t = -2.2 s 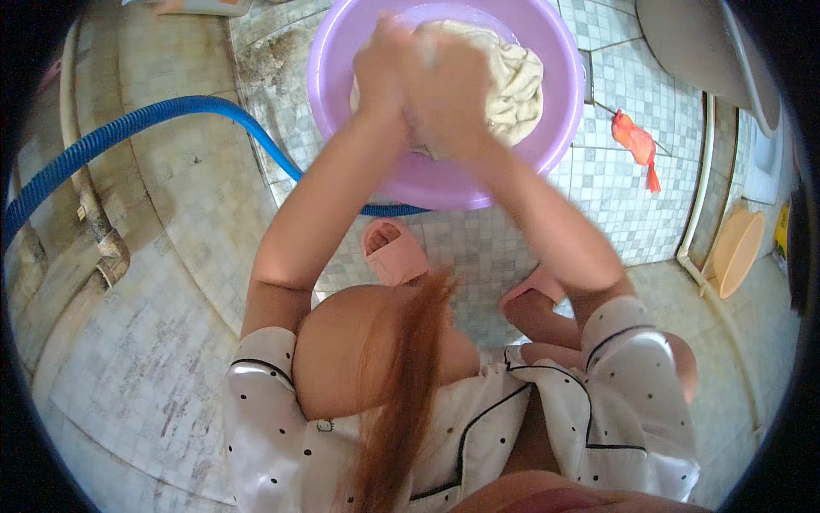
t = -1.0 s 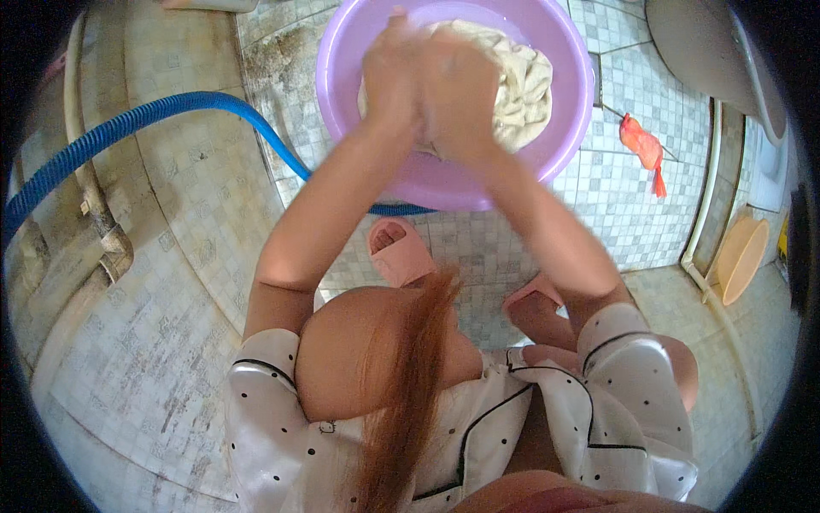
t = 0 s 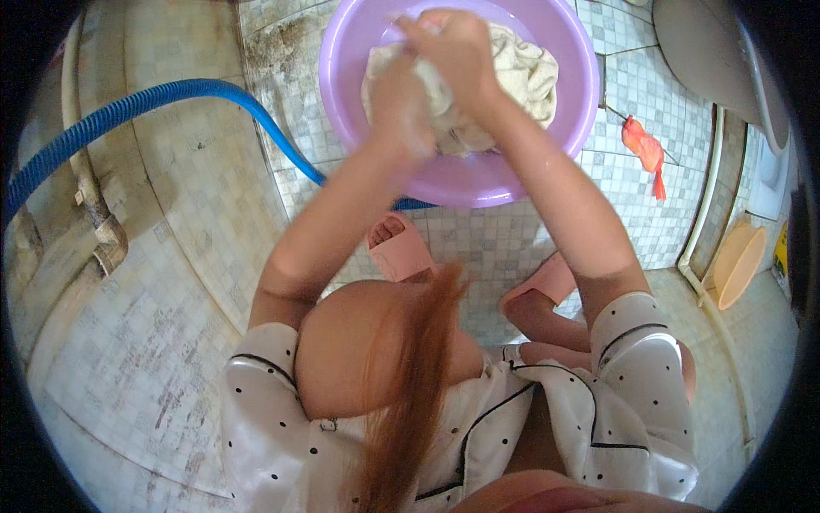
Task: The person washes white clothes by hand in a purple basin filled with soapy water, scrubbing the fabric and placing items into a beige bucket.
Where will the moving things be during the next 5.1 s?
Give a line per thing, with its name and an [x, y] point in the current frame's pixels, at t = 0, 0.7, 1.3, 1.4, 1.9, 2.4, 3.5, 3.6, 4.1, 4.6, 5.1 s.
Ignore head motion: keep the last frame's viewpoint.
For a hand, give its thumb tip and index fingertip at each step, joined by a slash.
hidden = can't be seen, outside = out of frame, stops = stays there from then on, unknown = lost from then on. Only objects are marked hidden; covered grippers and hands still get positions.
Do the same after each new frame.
white garment: [480, 85] [486, 78] [483, 78] [485, 80] [477, 75] [476, 76] [481, 90] [483, 91] [478, 81] [467, 75] [464, 67]
left hand: [385, 33]/[421, 47] [399, 36]/[433, 46] [391, 32]/[423, 45] [402, 39]/[436, 48] [383, 45]/[415, 51] [374, 36]/[401, 41] [463, 83]/[452, 64] [455, 78]/[443, 56] [385, 46]/[393, 51] outside/[396, 5] [389, 32]/[420, 42]
right hand: [389, 27]/[415, 56] [390, 43]/[414, 72] [382, 49]/[407, 73] [394, 36]/[412, 66] [366, 56]/[398, 83] [364, 50]/[396, 76] [500, 53]/[485, 38] [502, 55]/[486, 36] [478, 25]/[474, 12] [449, 27]/[431, 27] [430, 95]/[445, 66]

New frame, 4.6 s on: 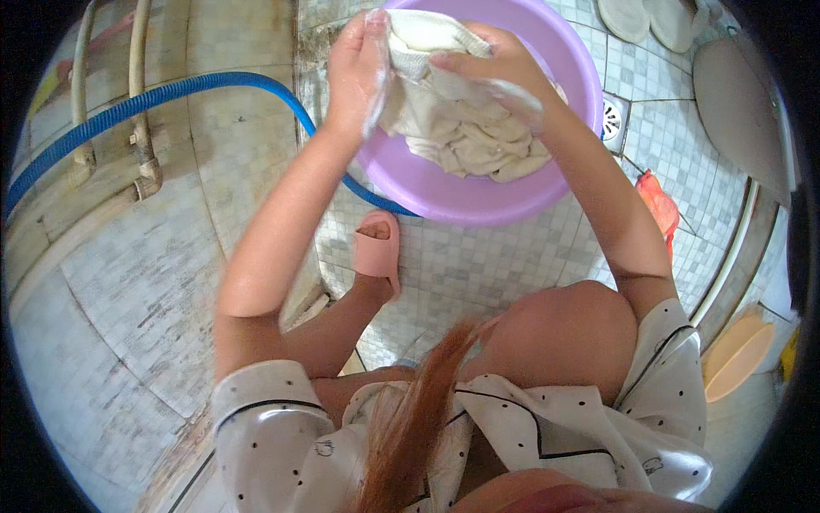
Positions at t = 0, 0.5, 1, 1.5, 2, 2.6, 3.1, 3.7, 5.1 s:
white garment: [455, 100] [457, 92] [468, 103] [474, 118] [474, 118] [483, 107] [489, 108] [458, 116] [468, 107]
left hand: [383, 17]/[404, 29] [397, 52]/[425, 64] [390, 56]/[423, 68] [401, 61]/[438, 64] [403, 63]/[432, 64] [383, 70]/[416, 65] [397, 68]/[427, 67] [396, 87]/[385, 91] [379, 77]/[419, 68]
right hand: [431, 55]/[433, 51] [418, 114]/[440, 89] [399, 77]/[429, 93] [405, 63]/[423, 84] [404, 50]/[424, 91] [375, 114]/[404, 112] [382, 90]/[410, 100] [451, 123]/[450, 93] [407, 119]/[436, 94]

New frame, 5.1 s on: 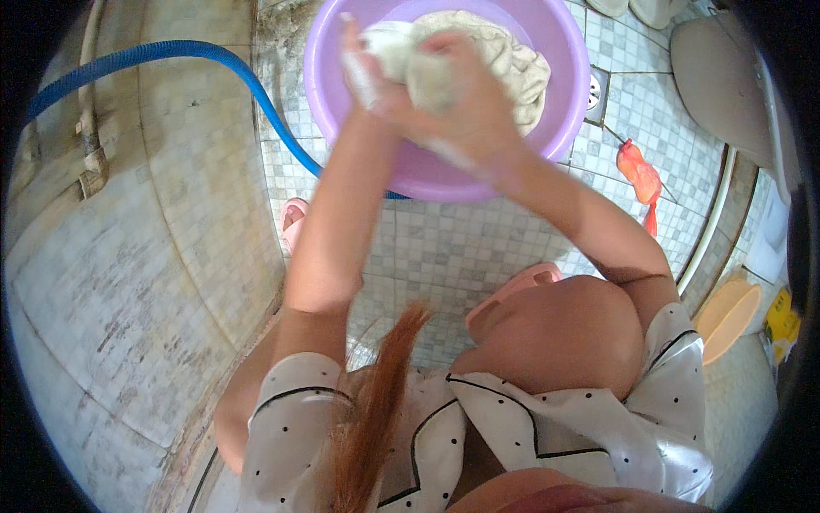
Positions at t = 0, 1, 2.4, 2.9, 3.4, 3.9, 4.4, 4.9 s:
white garment: [461, 67] [467, 81] [447, 73] [465, 80] [467, 85] [468, 71] [477, 69] [479, 76]
left hand: [360, 37]/[405, 28] [426, 30]/[459, 42] [443, 50]/[445, 43] [443, 33]/[473, 41] [423, 53]/[416, 40] [410, 57]/[424, 49] [396, 48]/[428, 42] [396, 44]/[435, 40]
right hand: [397, 73]/[428, 50] [438, 15]/[454, 42] [405, 60]/[424, 73] [473, 15]/[476, 23] [470, 68]/[462, 58] [423, 56]/[434, 68] [391, 69]/[412, 75] [390, 76]/[414, 77]

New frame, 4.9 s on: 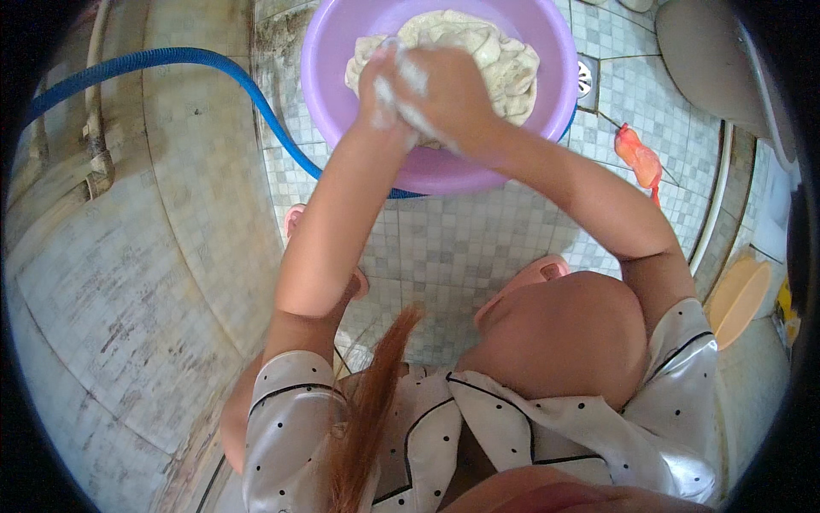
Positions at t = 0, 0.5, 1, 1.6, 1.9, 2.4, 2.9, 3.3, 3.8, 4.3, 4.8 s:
white garment: [464, 67] [447, 73] [449, 78] [432, 75] [435, 75] [424, 74] [439, 80] [447, 75] [441, 80] [439, 82] [455, 76]
left hand: [381, 44]/[420, 37] [418, 43]/[440, 47] [434, 45]/[430, 57] [312, 19]/[335, 18] [398, 42]/[391, 14] outside/[397, 2] [405, 7]/[432, 7] [417, 29]/[453, 0] [440, 15]/[463, 16] [403, 16]/[443, 13] outside/[462, 14]
right hand: [376, 72]/[401, 73] [417, 51]/[441, 72] [488, 7]/[472, 21] [505, 70]/[487, 47] [502, 17]/[485, 13] [393, 39]/[405, 31] outside outside/[459, 1] [474, 21]/[467, 33] outside/[401, 1] outside

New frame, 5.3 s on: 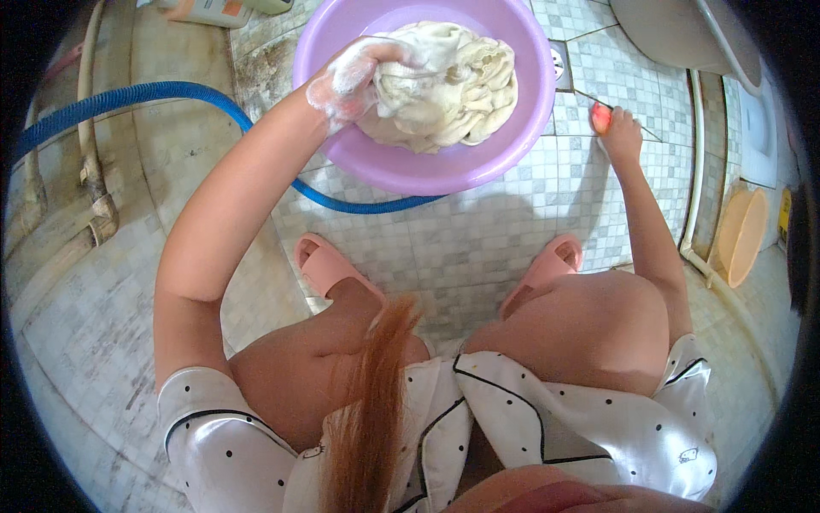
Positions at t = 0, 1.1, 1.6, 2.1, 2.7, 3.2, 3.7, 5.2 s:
white garment: [438, 85] [454, 81] [458, 85] [448, 80] [453, 81] [437, 83] [450, 80] [467, 74]
soap bar in orange mesh bag: [606, 122] [564, 45] [625, 127] stops
left hand: [415, 49]/[431, 51] [448, 18]/[480, 39] [454, 33]/[473, 34] [414, 30]/[438, 30] [434, 1]/[451, 5] [416, 33]/[444, 36] [450, 24]/[476, 31] [472, 14]/[487, 14]
right hand: [602, 127]/[613, 113] [540, 19]/[541, 24] [482, 51]/[492, 41] [493, 15]/[443, 28] outside/[435, 17] [413, 49]/[431, 63] outside/[459, 4] [476, 40]/[457, 18]

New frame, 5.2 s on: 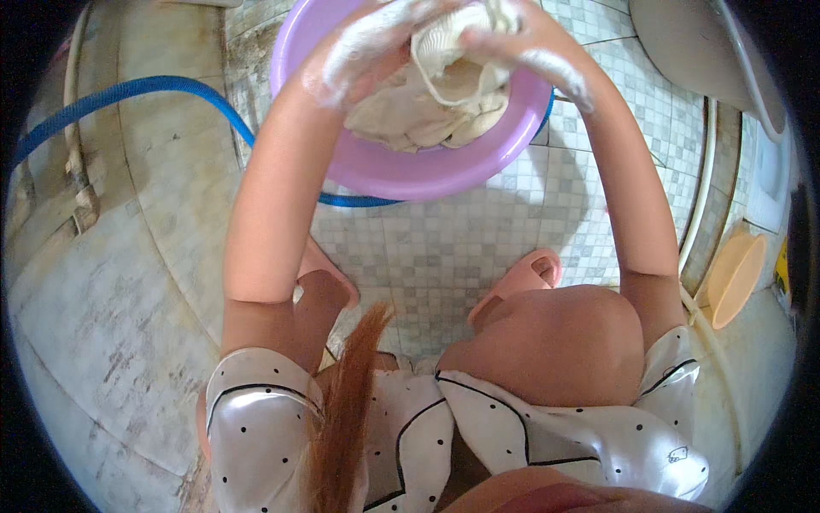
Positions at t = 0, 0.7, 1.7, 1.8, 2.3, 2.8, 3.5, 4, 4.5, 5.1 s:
white garment: [442, 77] [452, 73] [407, 76] [425, 73] [435, 76] [424, 70] [415, 78] [421, 75] [433, 75] [460, 68]
soap bar in orange mesh bag: [623, 150] [623, 150] [623, 150] [623, 150] [623, 150] [623, 150] [623, 150] [623, 150] [623, 150] [604, 129]
left hand: [448, 10]/[471, 10] [423, 36]/[418, 26] [410, 23]/[421, 27] [394, 22]/[423, 29] [419, 0]/[439, 14] [375, 4]/outside [380, 6]/[406, 12] [386, 18]/[433, 15] [442, 24]/[473, 26] [423, 8]/[445, 19]
right hand: [455, 40]/[441, 13] [514, 9]/outside [394, 28]/[410, 39] [392, 37]/[412, 44] [459, 1]/outside [473, 64]/[474, 37] [417, 43]/[428, 45] [402, 18]/[423, 49] outside/[470, 3] [596, 134]/[618, 124]

